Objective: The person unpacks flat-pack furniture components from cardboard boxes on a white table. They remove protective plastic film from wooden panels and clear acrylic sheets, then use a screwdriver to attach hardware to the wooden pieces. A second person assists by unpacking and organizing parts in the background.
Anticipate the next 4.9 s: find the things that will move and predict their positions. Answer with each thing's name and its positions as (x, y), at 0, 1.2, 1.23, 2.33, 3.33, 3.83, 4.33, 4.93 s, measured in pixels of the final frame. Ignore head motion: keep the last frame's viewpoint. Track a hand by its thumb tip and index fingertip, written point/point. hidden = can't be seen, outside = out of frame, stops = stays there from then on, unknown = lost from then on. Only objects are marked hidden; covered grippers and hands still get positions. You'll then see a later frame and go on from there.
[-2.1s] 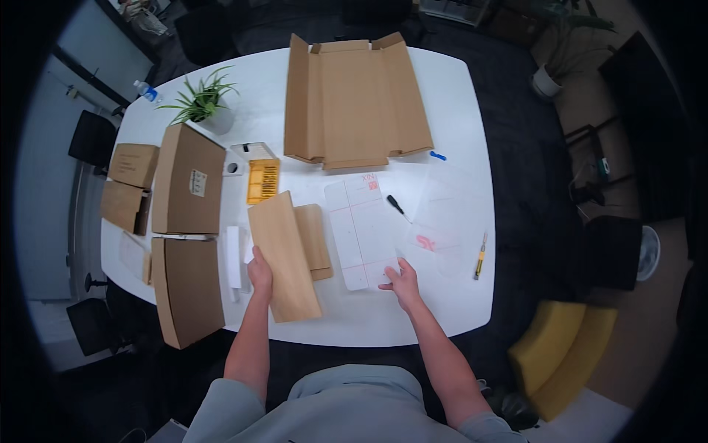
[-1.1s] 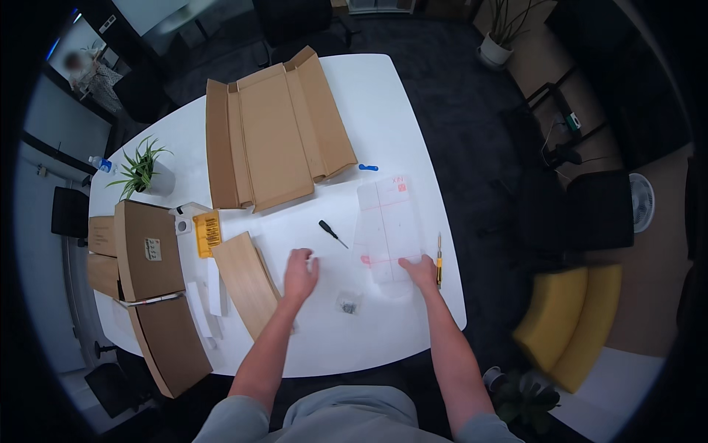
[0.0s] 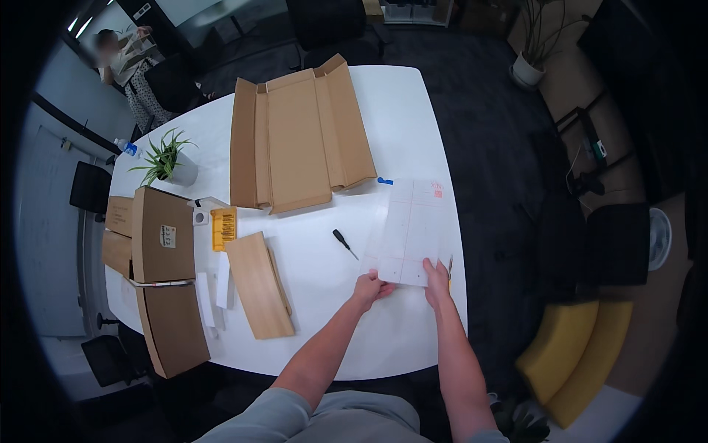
left hand: (384, 276)/(388, 280) (338, 293)/(336, 285) (318, 298)/(316, 290) (262, 294)/(253, 287) (266, 320)/(263, 319) (268, 324)/(270, 322) stops
right hand: (424, 258)/(421, 253) (368, 257)/(374, 241) (350, 260)/(355, 246) (279, 298)/(291, 287) (353, 344)/(358, 341) (371, 345)/(373, 343) (370, 341)/(372, 339) (357, 335)/(360, 333)

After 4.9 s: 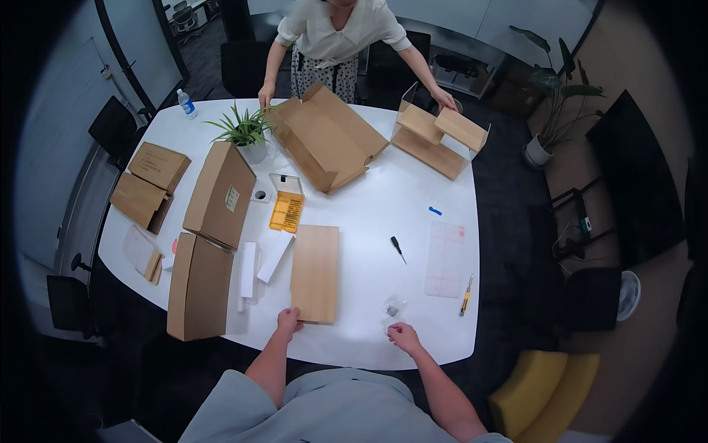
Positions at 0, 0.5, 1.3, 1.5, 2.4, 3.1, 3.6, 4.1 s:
long wooden board: (315, 274) (314, 272) (310, 274) (310, 274) (311, 273) (292, 283) (294, 301) (291, 300)
acrylic sheet with red-printed white film: (445, 259) (445, 259) (442, 261) (441, 259) (387, 279) (357, 278) (361, 261) (361, 262)
left hand: (297, 309)/(296, 311) (295, 304)/(289, 305) (288, 305)/(287, 309) (288, 305)/(284, 308) (293, 308)/(285, 309) (267, 322)/(275, 317) (267, 339)/(274, 335) (266, 339)/(272, 335)
right hand: (388, 330)/(388, 330) (442, 297)/(451, 294) (425, 279)/(459, 266) (422, 278)/(457, 263) (375, 304)/(405, 281) (338, 303)/(371, 278) (341, 282)/(375, 261) (341, 282)/(374, 262)

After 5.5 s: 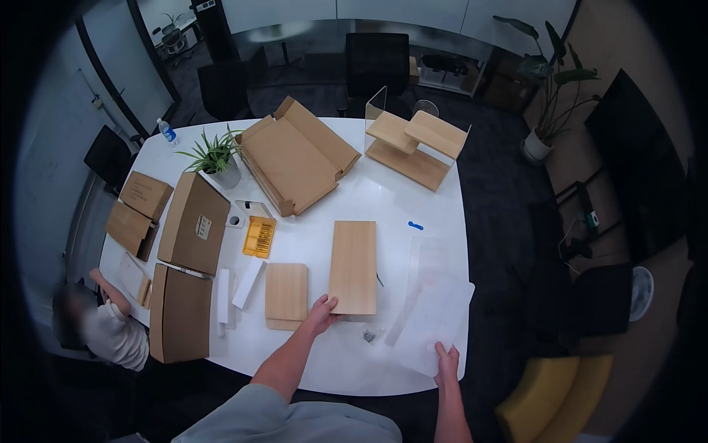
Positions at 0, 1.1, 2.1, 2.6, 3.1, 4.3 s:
acrylic sheet with red-printed white film: (433, 323) (378, 318) (277, 333) (227, 339) (236, 333) (335, 340)
left hand: (336, 297)/(339, 296) (282, 315)/(268, 307) (272, 312)/(281, 318) (236, 319)/(248, 325) (231, 312)/(241, 319) (312, 312)/(314, 323)
right hand: (437, 343)/(436, 337) (388, 334)/(385, 330) (307, 334)/(308, 327) (292, 286)/(315, 281) (320, 288)/(318, 287) (354, 329)/(344, 326)

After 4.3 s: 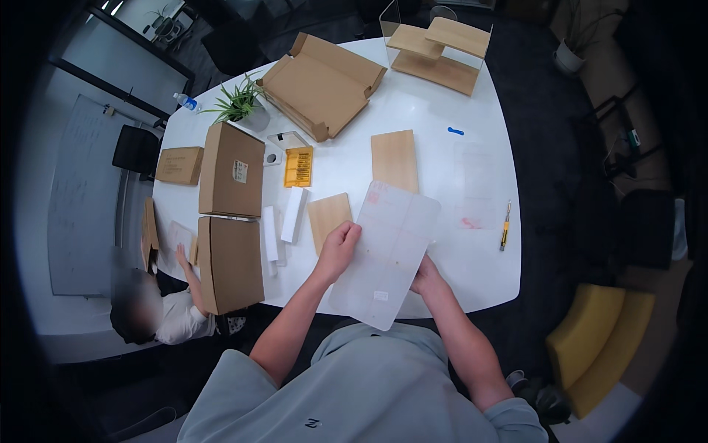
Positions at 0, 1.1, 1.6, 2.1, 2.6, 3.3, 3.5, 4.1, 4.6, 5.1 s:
acrylic sheet with red-printed white film: (384, 255) (388, 261) (389, 258) (388, 257) (381, 258) (350, 228) stops
small clear screw bag: (422, 247) (422, 247) (422, 247) (422, 247) (422, 247) (433, 241) (441, 243) (433, 255) (438, 274) (429, 260)
small clear plastic pouch: hidden hidden hidden hidden (453, 248) (438, 222) (438, 222) hidden hidden hidden
left hand: (357, 227)/(361, 239) (361, 241)/(363, 252) (367, 245)/(370, 246) (364, 246)/(367, 245) (359, 247)/(361, 248) (332, 224)/(332, 223) (340, 232)/(333, 229) (437, 243)/(436, 244) (443, 264)/(440, 268) (433, 246)/(433, 251)
right hand: (404, 244)/(393, 243) (421, 249)/(411, 255) (412, 255)/(411, 253) (411, 250)/(410, 253) (445, 254)/(452, 250) (446, 239)/(443, 247) (450, 235)/(444, 244) (445, 248)/(441, 253) (450, 261)/(449, 268) (442, 246)/(438, 251)

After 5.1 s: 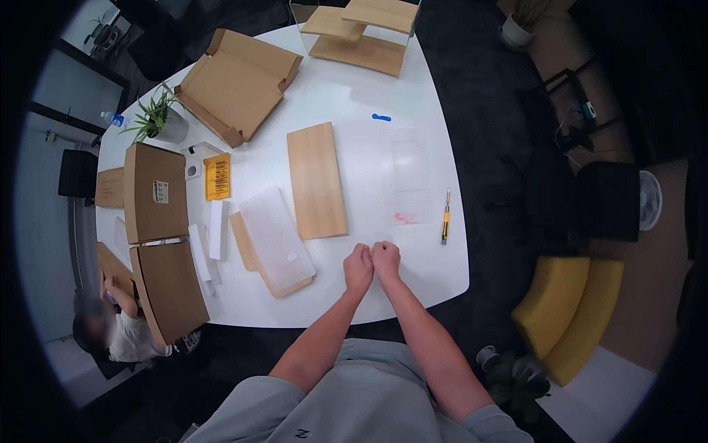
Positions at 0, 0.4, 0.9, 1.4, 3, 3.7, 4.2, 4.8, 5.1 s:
small clear screw bag: (359, 267) (354, 255) (349, 243) (357, 247) hidden (351, 225) (350, 222) (357, 220) (358, 221)
left hand: (365, 248)/(366, 252) (361, 245)/(365, 249) (347, 240)/(350, 245) (366, 247)/(362, 249) (334, 235)/(342, 249) (348, 225)/(344, 222) (341, 213)/(338, 216) (351, 217)/(345, 217) (351, 223)/(344, 221)
right hand: (377, 245)/(373, 251) (374, 250)/(375, 252) (386, 274)/(385, 274) (369, 259)/(372, 270) (382, 244)/(384, 243) (361, 215)/(351, 216) (362, 213)/(352, 215) stops

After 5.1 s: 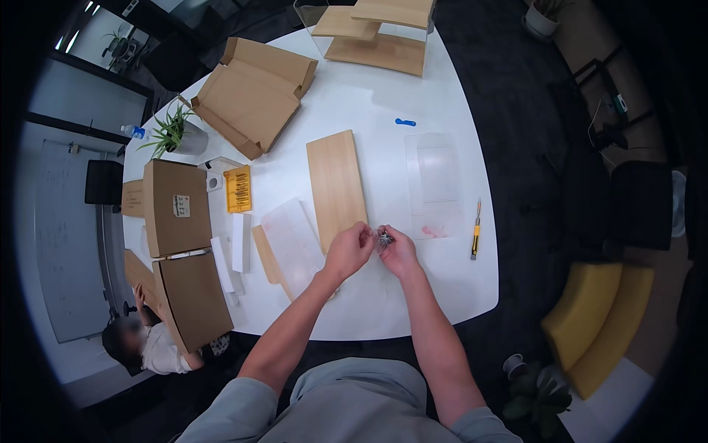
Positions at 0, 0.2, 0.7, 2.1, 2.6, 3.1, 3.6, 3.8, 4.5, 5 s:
long wooden board: (336, 192) (336, 192) (336, 192) (336, 192) (336, 192) (336, 192) (336, 192) (336, 192) (336, 192) (319, 194)
small clear screw bag: (382, 237) (381, 243) (374, 243) (370, 243) (376, 246) (377, 243) (355, 243) (369, 266) (356, 259) (326, 252)
bunch of metal screws: (385, 238) (384, 245) (383, 244) (380, 253) (385, 256) (390, 254) (402, 202) (398, 197) (383, 182) (383, 182)
left hand: (374, 239)/(367, 237) (377, 246)/(372, 241) (362, 235)/(361, 238) (364, 236)/(362, 235) (372, 244)/(371, 244) (373, 238)/(374, 239) (350, 240)/(351, 240) (363, 267)/(364, 267) (352, 255)/(356, 250) (323, 250)/(327, 244)
right hand: (388, 227)/(382, 227) (382, 232)/(376, 233) (384, 230)/(378, 231) (374, 241)/(372, 245) (380, 243)/(376, 248) (385, 243)/(381, 243) (396, 199)/(394, 199) (380, 184)/(381, 184) (379, 206)/(379, 198) (363, 215)/(372, 211)

